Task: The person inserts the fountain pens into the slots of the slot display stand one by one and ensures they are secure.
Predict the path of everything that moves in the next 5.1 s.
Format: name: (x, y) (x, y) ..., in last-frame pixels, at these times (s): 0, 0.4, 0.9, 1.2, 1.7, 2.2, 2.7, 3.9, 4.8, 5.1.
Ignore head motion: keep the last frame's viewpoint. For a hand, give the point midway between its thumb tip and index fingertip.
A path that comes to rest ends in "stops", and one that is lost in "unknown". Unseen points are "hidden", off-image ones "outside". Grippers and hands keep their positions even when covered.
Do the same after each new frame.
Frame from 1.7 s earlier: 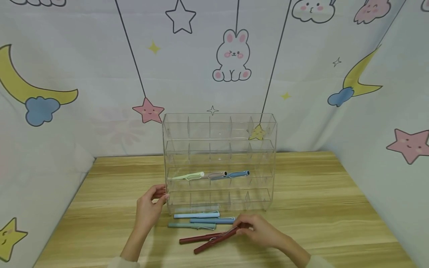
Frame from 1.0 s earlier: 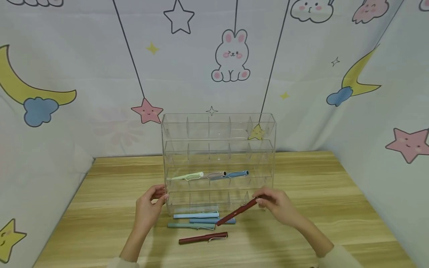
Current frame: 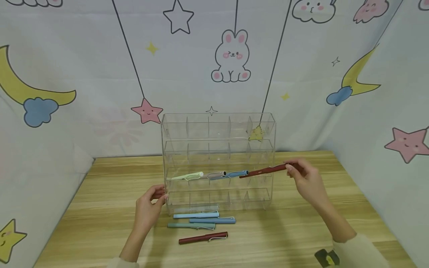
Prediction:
dark red fountain pen: (265, 170) (260, 171) (254, 173) stops
right hand: (279, 164) (272, 164) (261, 168) (259, 169) (261, 168) (262, 170) (262, 171) (265, 180) (219, 230) (214, 236)

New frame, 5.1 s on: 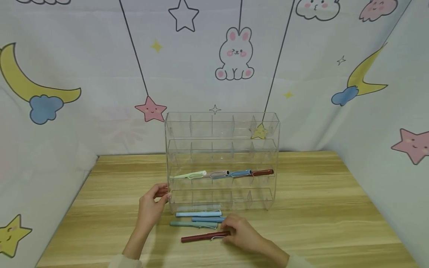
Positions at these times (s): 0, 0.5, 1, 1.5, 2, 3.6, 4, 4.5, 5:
dark red fountain pen: (206, 237) (206, 236) (206, 238) (209, 237) (210, 236) (275, 186) (290, 174) (281, 172) (276, 172)
right hand: (217, 233) (217, 237) (218, 238) (219, 235) (220, 235) (288, 179) (305, 169) (293, 168) (279, 169)

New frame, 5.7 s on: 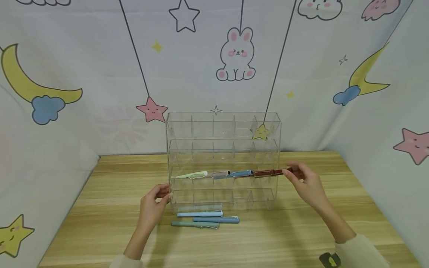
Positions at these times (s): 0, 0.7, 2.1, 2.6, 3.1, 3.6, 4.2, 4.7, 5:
gray-green fountain pen: (195, 224) (195, 224) (195, 224) (195, 224) (196, 225) (195, 237) (198, 231) (202, 203) (201, 198)
right hand: (279, 168) (280, 171) (230, 218) (211, 229) (207, 230) (209, 235) (209, 224) (217, 200) (212, 195)

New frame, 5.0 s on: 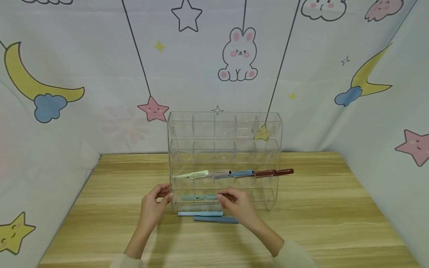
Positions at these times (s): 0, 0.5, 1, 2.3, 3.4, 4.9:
gray-green fountain pen: (202, 197) (193, 199) stops
medium blue fountain pen: (217, 219) (217, 219) (217, 219) (217, 219) (217, 219) (229, 198)
right hand: (213, 195) (199, 195) (200, 199) (213, 204) (230, 219) (242, 199)

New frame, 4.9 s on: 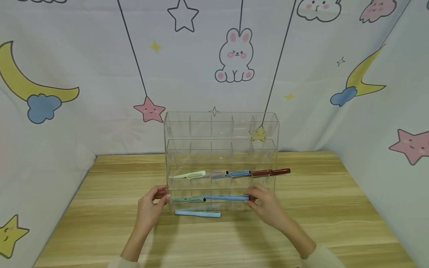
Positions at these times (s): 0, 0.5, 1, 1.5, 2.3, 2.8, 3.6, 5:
medium blue fountain pen: (227, 198) (214, 198) stops
pale blue fountain pen: (198, 214) (198, 214) (198, 214) (198, 214) (198, 214) (198, 214) (198, 213) (206, 223)
right hand: (240, 199) (222, 197) (217, 196) (221, 199) (221, 199) (224, 209) (210, 215) (218, 220)

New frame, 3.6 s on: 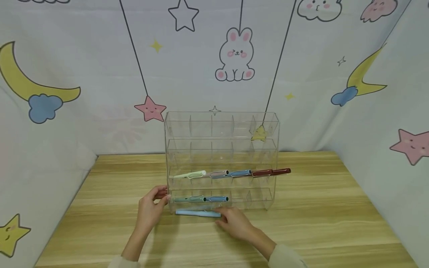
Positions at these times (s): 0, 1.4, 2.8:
pale blue fountain pen: (198, 213) (206, 222) hidden
right hand: (211, 214) (218, 220) unknown

